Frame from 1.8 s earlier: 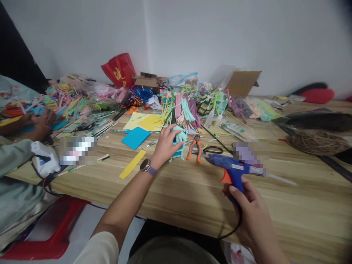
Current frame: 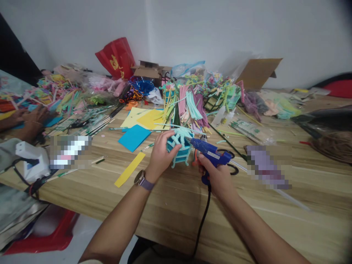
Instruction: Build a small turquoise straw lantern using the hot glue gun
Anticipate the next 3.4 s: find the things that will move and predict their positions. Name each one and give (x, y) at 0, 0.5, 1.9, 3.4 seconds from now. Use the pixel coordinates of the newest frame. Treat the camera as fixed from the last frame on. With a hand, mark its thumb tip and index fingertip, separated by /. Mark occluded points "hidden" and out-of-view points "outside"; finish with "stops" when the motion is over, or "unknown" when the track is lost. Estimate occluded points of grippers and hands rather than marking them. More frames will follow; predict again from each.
right hand: (198, 154)/(198, 163) (198, 154)/(199, 165) (199, 158)/(202, 169) (197, 159)/(202, 170)

